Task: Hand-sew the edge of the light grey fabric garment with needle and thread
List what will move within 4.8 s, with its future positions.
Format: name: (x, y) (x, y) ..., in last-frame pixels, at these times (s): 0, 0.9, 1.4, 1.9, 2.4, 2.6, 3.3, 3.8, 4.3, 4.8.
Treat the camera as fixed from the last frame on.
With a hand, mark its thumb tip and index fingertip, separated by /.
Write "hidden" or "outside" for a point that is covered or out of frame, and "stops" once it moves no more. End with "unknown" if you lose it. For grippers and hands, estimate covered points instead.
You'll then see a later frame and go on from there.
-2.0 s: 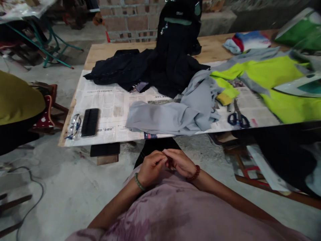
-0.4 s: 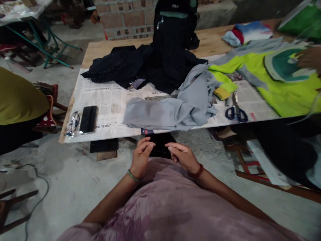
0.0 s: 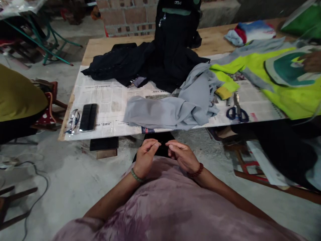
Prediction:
sewing needle with thin thread: (162, 143) (151, 144) (153, 142) (163, 145) (163, 146) (162, 146) (171, 154) stops
left hand: (158, 144)/(161, 145) (167, 149)/(169, 151) (166, 154)/(167, 154) (156, 143)/(158, 141) (164, 149)/(166, 149) (164, 154)/(168, 149) (171, 154)/(173, 150) (170, 151)/(169, 154) (171, 153)/(170, 156) (169, 154)/(170, 155)
right hand: (169, 146)/(166, 145) (167, 146)/(165, 146) (171, 144)/(170, 146) (171, 147)/(167, 147) (172, 151)/(167, 142) (172, 152)/(167, 141) (177, 152)/(170, 141) (176, 153)/(169, 144) (173, 154)/(168, 145) (173, 152)/(168, 145)

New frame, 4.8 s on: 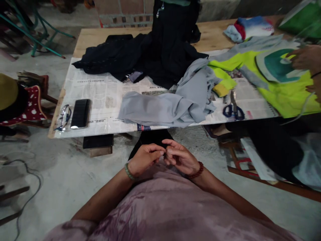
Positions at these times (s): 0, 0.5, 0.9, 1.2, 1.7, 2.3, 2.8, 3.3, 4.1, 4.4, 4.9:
sewing needle with thin thread: (165, 153) (165, 153) (162, 147) (161, 145) (163, 147) (162, 153) (162, 159) (160, 159) (161, 156) stops
left hand: (164, 152)/(166, 153) (165, 153)/(166, 153) (158, 148)/(159, 152) (157, 145)/(156, 149) (158, 147)/(154, 151) (159, 153)/(161, 159) (162, 158)/(161, 162) (154, 157)/(156, 158) (156, 158)/(160, 154) (153, 153)/(158, 150) (158, 157)/(163, 155)
right hand: (168, 150)/(164, 143) (168, 150)/(164, 144) (170, 144)/(161, 144) (164, 150)/(161, 143) (170, 146)/(169, 146) (161, 161)/(155, 136) (164, 160)/(162, 155) (166, 158)/(163, 158) stops

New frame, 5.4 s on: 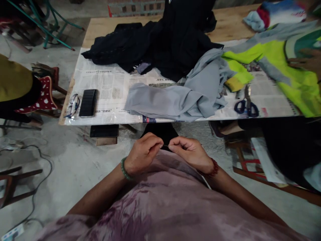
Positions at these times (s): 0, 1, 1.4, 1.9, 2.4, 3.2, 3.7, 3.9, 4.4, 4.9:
sewing needle with thin thread: (166, 145) (167, 146) (165, 149) (164, 150) (165, 152) (158, 142) (160, 143) (161, 143) (162, 145) (161, 145)
right hand: (169, 146)/(168, 148) (172, 148)/(169, 149) (169, 153)/(165, 154) (169, 150)/(165, 150) (168, 150)/(165, 152) (160, 145)/(158, 147) (162, 144)/(161, 145) stops

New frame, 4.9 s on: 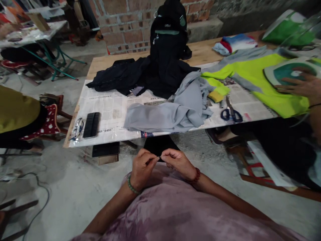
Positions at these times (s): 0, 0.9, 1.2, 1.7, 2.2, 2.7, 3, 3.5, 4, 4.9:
left hand: (157, 157)/(157, 158) (160, 158)/(156, 160) (161, 159)/(157, 160) (162, 161)/(159, 163) (165, 164)/(163, 163) (165, 161)/(163, 161) (164, 158)/(163, 160) (159, 158)/(159, 159) (160, 155)/(156, 157) (154, 153)/(151, 154)

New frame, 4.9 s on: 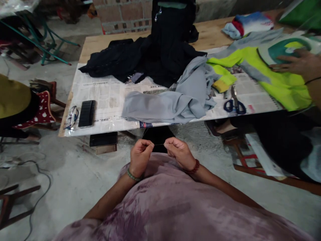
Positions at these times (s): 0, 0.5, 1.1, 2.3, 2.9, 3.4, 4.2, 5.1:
sewing needle with thin thread: (159, 145) (162, 145) (160, 146) (161, 150) (162, 149) (158, 144) (166, 146) (161, 141)
left hand: (153, 143)/(150, 145) (157, 147)/(154, 144) (160, 146)/(159, 147) (161, 150)/(158, 152) (161, 150)/(157, 151) (153, 143)/(148, 145) (162, 153)/(163, 151) (157, 142)/(160, 140)
right hand: (165, 144)/(165, 146) (167, 141)/(167, 143) (162, 144)/(162, 146) (162, 147)/(161, 148) (161, 149)/(160, 150) (164, 143)/(164, 146) (169, 141)/(170, 142) (163, 147)/(163, 149)

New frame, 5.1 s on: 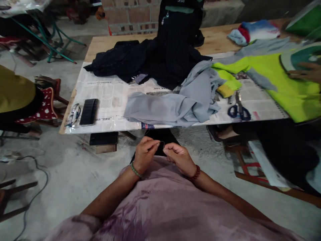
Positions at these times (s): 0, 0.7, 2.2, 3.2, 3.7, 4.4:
sewing needle with thin thread: (163, 144) (163, 147) (163, 149) (163, 151) (163, 147) (161, 138)
left hand: (159, 144)/(162, 142) (163, 145)/(164, 146) (161, 150)/(162, 150) (162, 151)/(159, 152) (158, 148)/(155, 146) (120, 149)/(117, 145)
right hand: (164, 150)/(165, 151) (162, 153)/(162, 155) (165, 150)/(166, 152) (163, 151)/(164, 152) (168, 146)/(169, 147) (207, 130)/(209, 129)

